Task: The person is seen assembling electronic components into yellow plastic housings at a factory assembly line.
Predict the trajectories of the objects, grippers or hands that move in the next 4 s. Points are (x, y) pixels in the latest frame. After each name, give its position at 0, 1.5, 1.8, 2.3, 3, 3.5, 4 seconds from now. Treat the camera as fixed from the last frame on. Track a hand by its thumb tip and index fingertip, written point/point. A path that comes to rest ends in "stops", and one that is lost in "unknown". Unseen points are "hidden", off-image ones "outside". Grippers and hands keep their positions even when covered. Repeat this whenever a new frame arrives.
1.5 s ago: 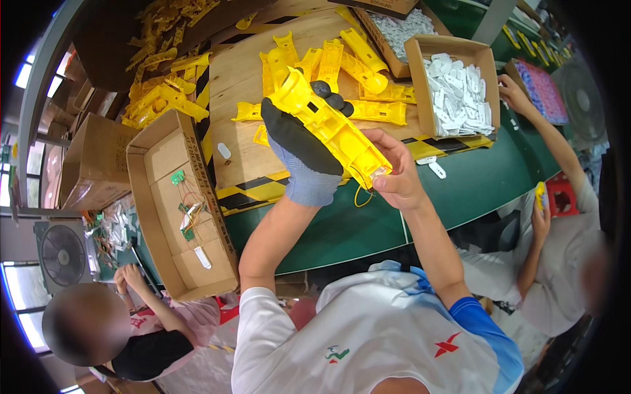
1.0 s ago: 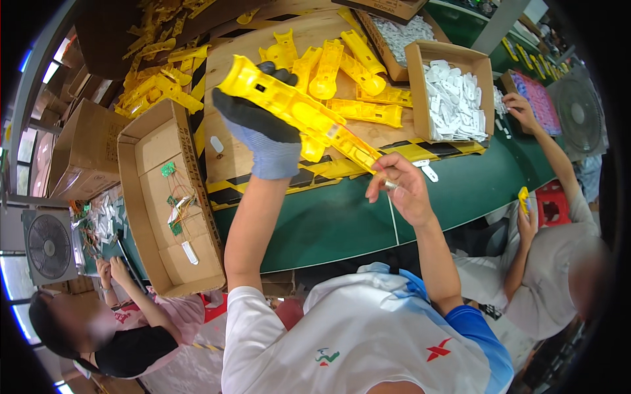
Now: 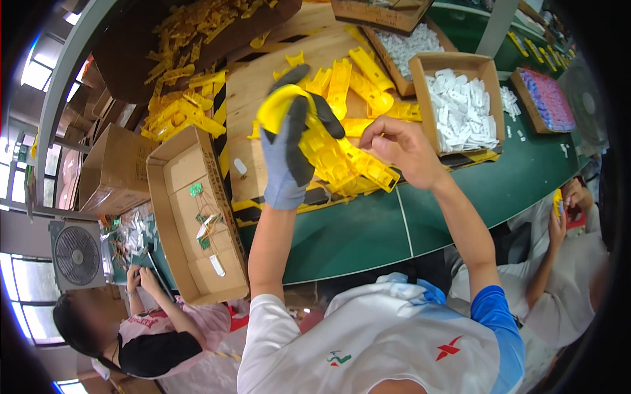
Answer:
yellow plastic housing: (308, 136) (300, 147) (294, 168) (292, 166) (285, 164) (316, 131) (330, 154)
green circuit board with wires: (359, 144) (349, 142) (356, 156) (355, 163) (350, 149) (348, 121) (333, 134)
left hand: (302, 101)/(304, 75) (333, 152)/(293, 94) (318, 157)/(283, 115) (319, 177)/(287, 123) (322, 164)/(291, 120) (345, 128)/(309, 82) (274, 93)/(327, 94)
right hand: (371, 143)/(364, 147) (367, 142)/(359, 130) (375, 167)/(372, 146) (373, 181)/(376, 155) (365, 150)/(372, 131) (366, 134)/(366, 120) (343, 130)/(342, 128)

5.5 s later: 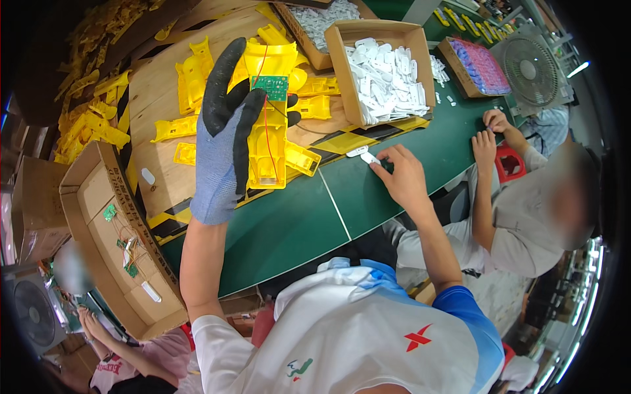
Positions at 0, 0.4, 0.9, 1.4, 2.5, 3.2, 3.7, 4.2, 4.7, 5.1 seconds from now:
yellow plastic housing: (269, 120) (280, 127) (284, 116) (264, 88) (228, 86) (250, 93) (266, 85) (287, 121) (276, 124) (270, 126)
green circuit board with wires: (270, 89) (282, 99) (288, 104) (273, 96) (241, 91) (245, 89) (289, 100) (296, 100) (285, 104) (277, 108)
white oval plastic cover: (371, 160) (376, 148) (307, 119) (277, 92) (233, 84) (247, 81) (292, 94) (307, 97) (303, 93) (291, 102)
left hand: (267, 93)/(250, 51) (274, 94)/(280, 78) (277, 105)/(278, 86) (270, 105)/(258, 84) (239, 95)/(227, 90) (246, 91)/(229, 70) (284, 114)/(271, 92) (270, 106)/(261, 70) (248, 109)/(255, 79) (233, 116)/(236, 80)
right hand: (379, 163)/(385, 157) (375, 163)/(374, 151) (310, 115)/(308, 111) (283, 116)/(284, 76) (257, 104)/(243, 75) (272, 109)/(260, 73) (306, 114)/(298, 86) (318, 109)/(309, 86) (304, 130)/(308, 116) (308, 139)/(309, 124)

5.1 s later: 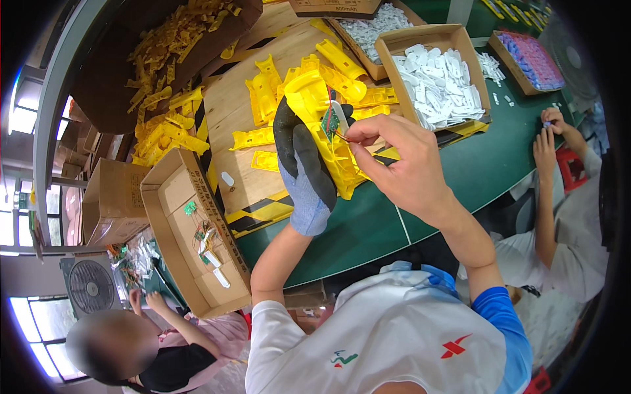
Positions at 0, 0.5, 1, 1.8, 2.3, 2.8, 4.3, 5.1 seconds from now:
yellow plastic housing: (326, 138) (324, 141) (346, 120) (515, 160) (514, 175) hidden hidden hidden
white oval plastic cover: (340, 118) (339, 119) (361, 122) hidden hidden hidden hidden hidden
yellow plastic housing: hidden hidden hidden hidden (256, 117) (332, 212) (281, 187) (302, 116)
yellow plastic housing: hidden hidden hidden hidden hidden (287, 253) (269, 169) (284, 147)
bunch of wired circuit boards: (205, 241) (205, 241) (205, 241) (205, 241) (205, 241) (205, 241) (190, 231) (288, 204)
left hand: (294, 131)/(295, 101) (295, 131)/(292, 102) (335, 134)/(326, 101) (302, 129)/(271, 110) (273, 136)/(243, 120) (319, 247)/(288, 209) (196, 237)/(181, 229) (289, 211)/(258, 196)
right hand: (359, 148)/(358, 135) (353, 157)/(349, 145) (377, 124)/(384, 118) (504, 138)/(520, 127) (478, 128)/(483, 108) (358, 218)/(350, 190) (304, 193)/(296, 167) (308, 143)/(318, 121)

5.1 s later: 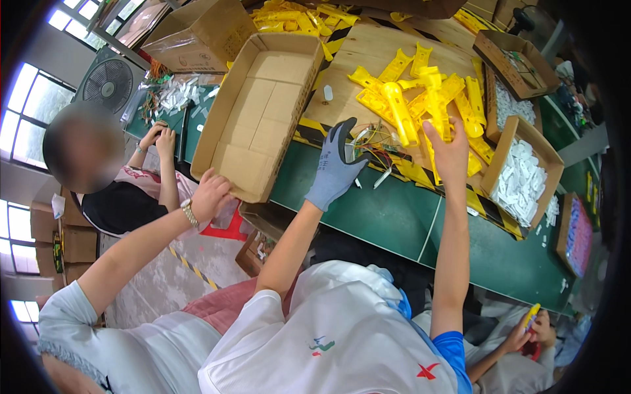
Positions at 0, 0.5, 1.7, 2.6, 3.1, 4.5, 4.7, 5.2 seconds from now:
yellow plastic housing: (436, 106) (329, 200) (364, 201) (361, 196) (367, 206) (368, 192) stops
green circuit board with wires: hidden hidden hidden (386, 183) (425, 232) hidden hidden hidden
left hand: (363, 156)/(354, 124) (338, 185)/(337, 168) (321, 200)/(338, 188) (362, 178)/(366, 170) (365, 159)/(377, 154) (353, 261)/(359, 256) (377, 200)/(375, 202) (342, 239)/(352, 235)
right hand: (425, 126)/(439, 120) (383, 209)/(389, 185) (467, 182)/(482, 168) (399, 196)/(406, 181) (429, 208)/(438, 200) (424, 199)/(421, 202) (420, 199)/(417, 201) (399, 192)/(400, 179)

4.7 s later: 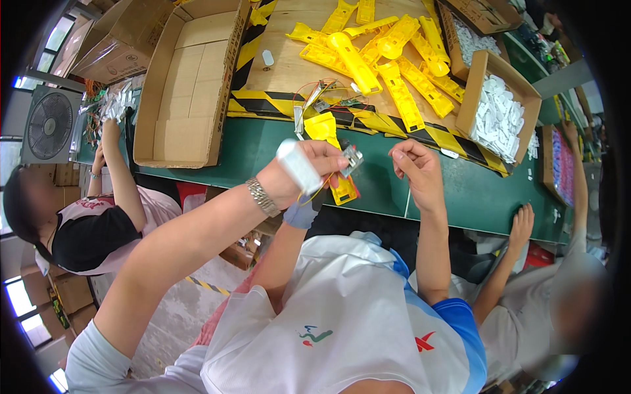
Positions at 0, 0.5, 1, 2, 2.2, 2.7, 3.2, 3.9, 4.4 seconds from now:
yellow plastic housing: (331, 158) (332, 160) (334, 158) (337, 167) (340, 171) (348, 183) (335, 172) (325, 170) (361, 159)
green circuit board with wires: hidden hidden hidden hidden (426, 146) (387, 144) (395, 148) (404, 153) (364, 146)
left hand: (346, 164)/(344, 166) (316, 215)/(326, 209) (324, 165)/(329, 164) (393, 146)/(383, 139) (429, 146)/(420, 139) (381, 151)/(380, 138) (452, 150)/(460, 132) (338, 157)/(332, 142) (346, 140)/(362, 135)
right hand: (394, 153)/(391, 155) (369, 150)/(366, 134) (370, 159)/(367, 142) (386, 146)/(378, 124) (407, 137)/(396, 118) (374, 159)/(381, 122) (397, 162)/(400, 135) (406, 152)/(407, 146) (365, 148)/(369, 142)

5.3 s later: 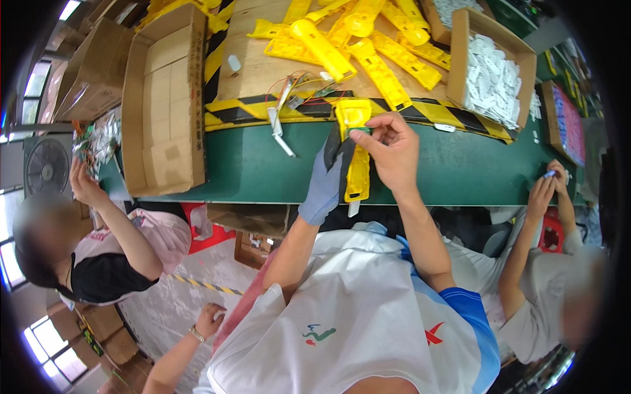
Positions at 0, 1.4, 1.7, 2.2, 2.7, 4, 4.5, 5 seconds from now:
yellow plastic housing: (356, 153) (364, 156) (364, 158) (369, 162) (373, 158) (377, 158) stops
green circuit board with wires: (356, 133) (364, 139) (365, 141) (370, 144) (371, 142) (379, 145) (382, 147) (384, 143)
white oval plastic cover: (445, 127) (438, 149) (403, 139) (397, 137) (406, 154) (386, 141) (389, 143) (395, 137)
left hand: (349, 148)/(350, 132) (365, 140)/(362, 130) (363, 144)/(358, 129) (372, 142)/(370, 137) (372, 145)/(368, 133) (379, 151)/(375, 135) stops
right hand: (351, 136)/(366, 127) (436, 151)/(443, 145) (385, 151)/(388, 141) (380, 151)/(383, 138) (405, 154)/(404, 163) (385, 158)/(388, 137) (388, 158)/(390, 139) (388, 161)/(393, 142)

